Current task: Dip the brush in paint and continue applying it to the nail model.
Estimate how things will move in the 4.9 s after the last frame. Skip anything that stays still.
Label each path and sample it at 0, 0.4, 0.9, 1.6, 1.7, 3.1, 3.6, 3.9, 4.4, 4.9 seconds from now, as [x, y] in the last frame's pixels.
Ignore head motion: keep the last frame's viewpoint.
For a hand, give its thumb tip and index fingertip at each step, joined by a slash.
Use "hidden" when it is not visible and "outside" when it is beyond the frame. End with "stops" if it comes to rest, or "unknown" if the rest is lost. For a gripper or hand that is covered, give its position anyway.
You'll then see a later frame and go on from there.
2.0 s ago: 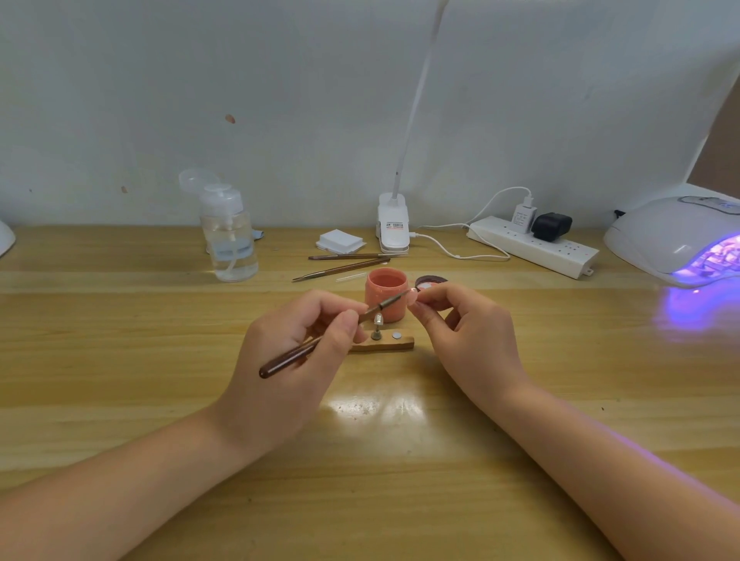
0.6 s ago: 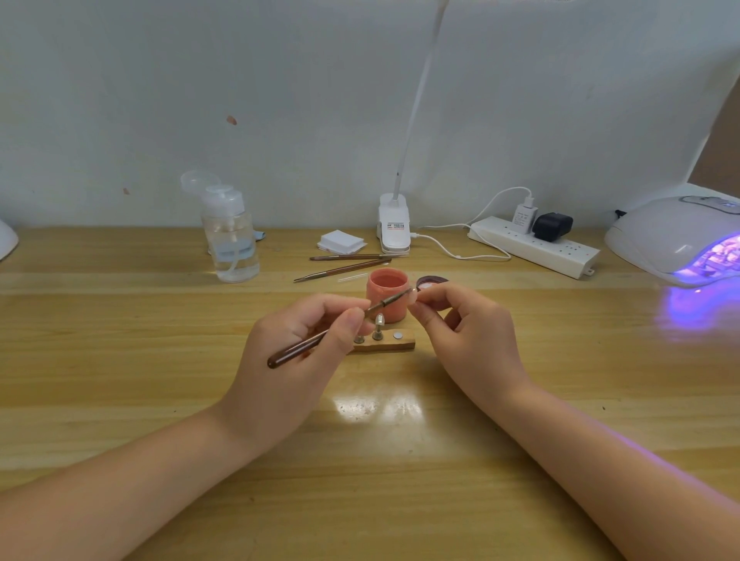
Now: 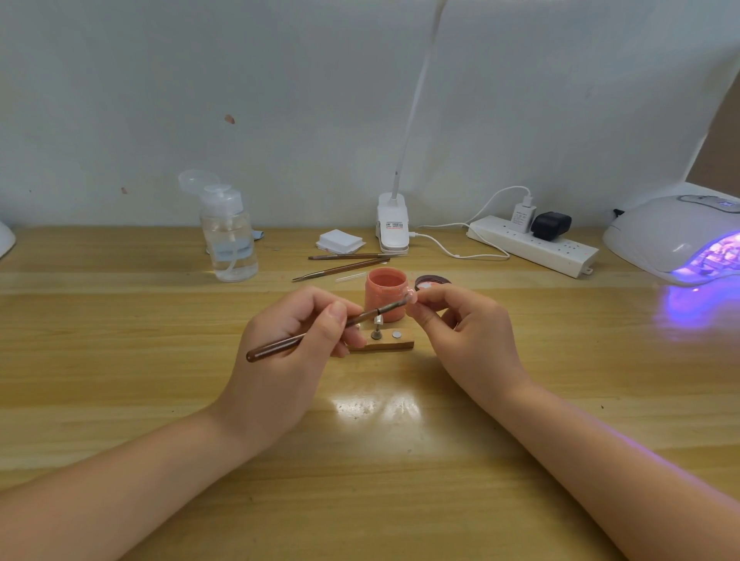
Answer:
brown-handled nail brush: [331, 329] [332, 328] [363, 222] [356, 225] [344, 217] [320, 229] [346, 329] stops
left hand: [343, 308]/[360, 316] [344, 307]/[363, 314] [360, 214]/[373, 235] [355, 221]/[369, 239] [342, 214]/[359, 230] [330, 222]/[347, 232] [364, 317]/[383, 300] stops

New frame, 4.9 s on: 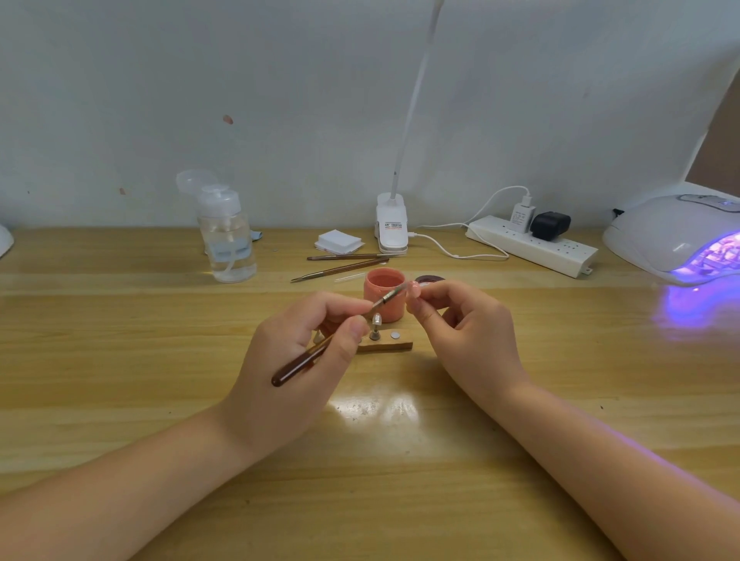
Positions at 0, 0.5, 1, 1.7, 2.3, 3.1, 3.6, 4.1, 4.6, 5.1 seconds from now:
brown-handled nail brush: [341, 332] [327, 307] [370, 233] [361, 249] [321, 287] [350, 332] [344, 329] [339, 325] [351, 341] [345, 333]
left hand: [362, 316]/[379, 304] [351, 289]/[363, 288] [373, 241]/[378, 255] [369, 253]/[371, 265] [338, 261]/[349, 278] [371, 321]/[388, 309] [366, 316]/[381, 303] [359, 310]/[375, 305] [370, 325]/[385, 313] [367, 320]/[381, 312]

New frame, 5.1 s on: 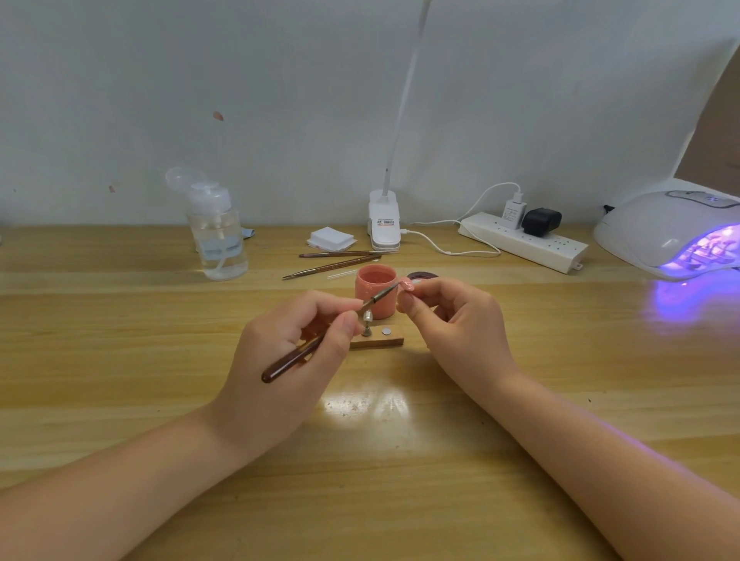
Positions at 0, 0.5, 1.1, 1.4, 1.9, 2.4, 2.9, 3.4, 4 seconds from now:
brown-handled nail brush: [334, 329] [331, 323] [339, 336] [335, 352] [336, 338] [331, 329] [326, 334] [331, 335] [332, 349]
left hand: [355, 316]/[369, 307] [351, 316]/[369, 295] [359, 325]/[376, 300] [351, 337]/[374, 322] [348, 323]/[373, 309] [346, 314]/[373, 299] [336, 315]/[363, 305] [344, 319]/[369, 305] [350, 334]/[373, 320]

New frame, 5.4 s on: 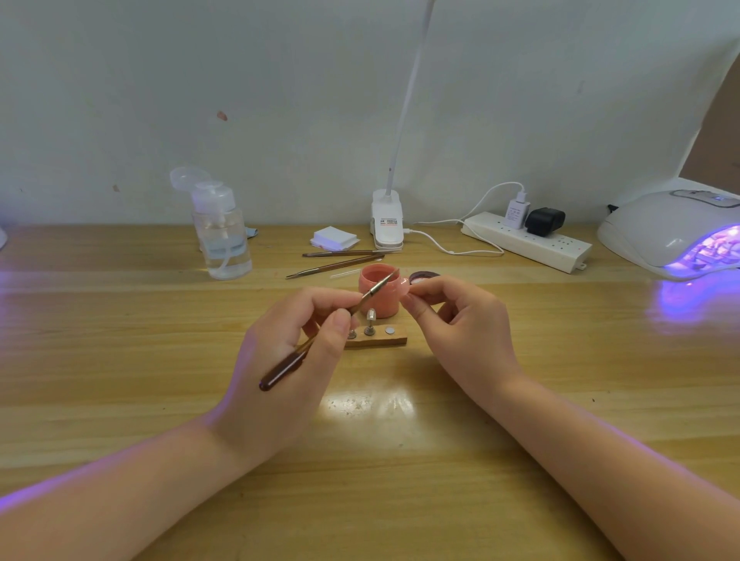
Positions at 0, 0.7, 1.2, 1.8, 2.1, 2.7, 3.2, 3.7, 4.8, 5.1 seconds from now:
left hand: [343, 312]/[367, 298] [341, 310]/[365, 300] [332, 301]/[356, 296] [332, 304]/[357, 301] [338, 307]/[368, 295] [343, 312]/[369, 303] [337, 318]/[365, 311] [335, 307]/[363, 298] [341, 308]/[369, 296] [333, 314]/[363, 310]

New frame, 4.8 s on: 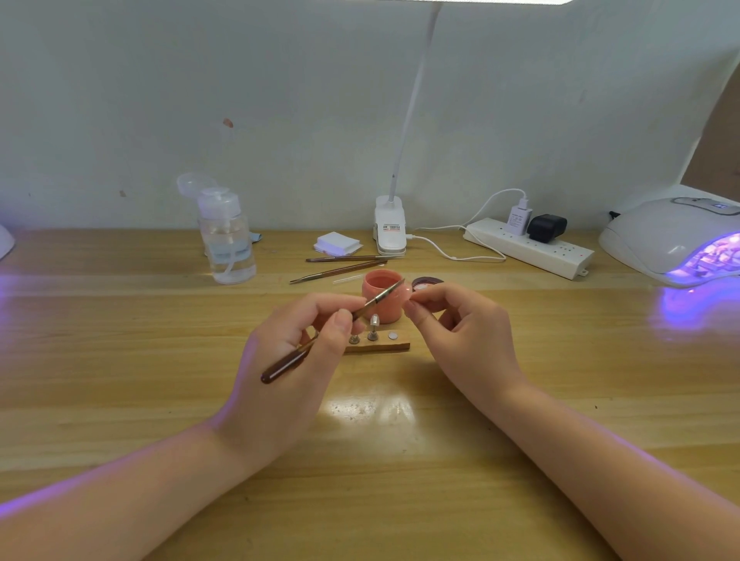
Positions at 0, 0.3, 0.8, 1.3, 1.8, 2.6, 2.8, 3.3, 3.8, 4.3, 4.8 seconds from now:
brown-handled nail brush: [334, 329] [325, 341] [293, 302] [290, 307] [294, 310] [306, 309] [307, 308] [356, 239] [368, 242] [320, 246] [301, 262]
pink nail tip on metal stand: [407, 295] [415, 289] [414, 288] [397, 322] [411, 322] hidden hidden hidden hidden hidden hidden
clear nail tip on metal stand: [373, 326] [373, 326] [373, 326] [373, 326] [373, 326] [388, 325] [387, 327] [395, 318] [397, 311] stops
wooden nail stand holder: [354, 346] [354, 346] [354, 346] [354, 346] [364, 345] [377, 342] stops
left hand: [346, 314]/[373, 302] [338, 320]/[367, 316] [288, 289]/[316, 281] [287, 294]/[307, 286] [296, 296]/[311, 290] [310, 295]/[329, 288] [310, 293]/[332, 287] [364, 234]/[369, 250] [376, 243]/[373, 248] [322, 246]/[333, 253] [296, 269]/[306, 270]
right hand: [407, 307]/[404, 301] [411, 302]/[410, 297] [410, 295]/[406, 293] [392, 321]/[392, 325] [383, 331]/[409, 351] [393, 320]/[400, 335] [393, 321]/[398, 332] [401, 325]/[399, 324] [398, 322]/[395, 322] [399, 322]/[397, 323] [402, 320]/[401, 320]

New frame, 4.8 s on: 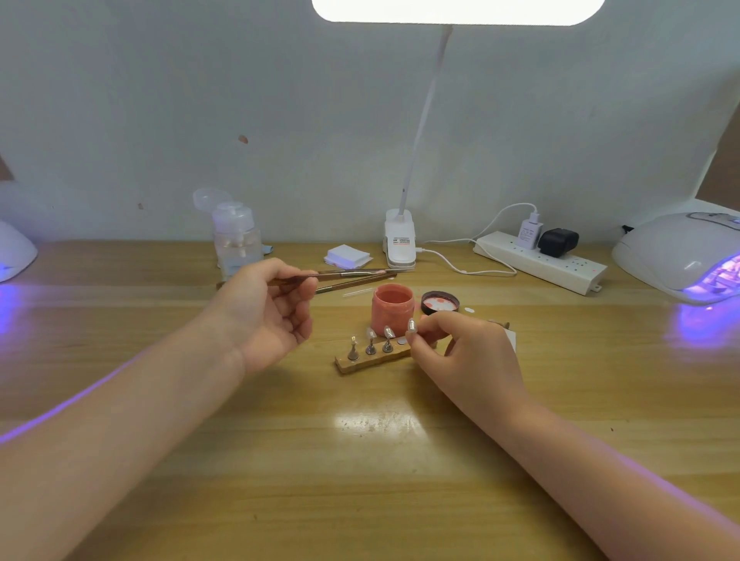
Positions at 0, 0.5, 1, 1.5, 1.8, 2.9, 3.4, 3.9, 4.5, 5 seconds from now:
brown-handled nail brush: [312, 276] [319, 305] [348, 342] [357, 350] [357, 345] [358, 354] [357, 358] [360, 351] [355, 364] [368, 244]
clear nail tip on metal stand: [412, 327] [408, 332] [415, 317] [421, 310] [422, 310] [423, 309] stops
left hand: [307, 283]/[317, 284] [323, 301]/[331, 302] [360, 328]/[377, 321] [370, 339]/[385, 330] [370, 337]/[384, 326] [371, 341]/[387, 333] [369, 342]/[383, 338] [373, 336]/[388, 326] [368, 344]/[386, 346] [370, 235]/[377, 252]
right hand: [412, 335]/[411, 335] [408, 337]/[407, 337] [415, 328]/[412, 323] [421, 322]/[419, 310] [420, 320]/[418, 310] [423, 319]/[419, 312] [424, 319]/[421, 309] [424, 319]/[418, 310] [428, 316]/[424, 313] [425, 318]/[422, 317]

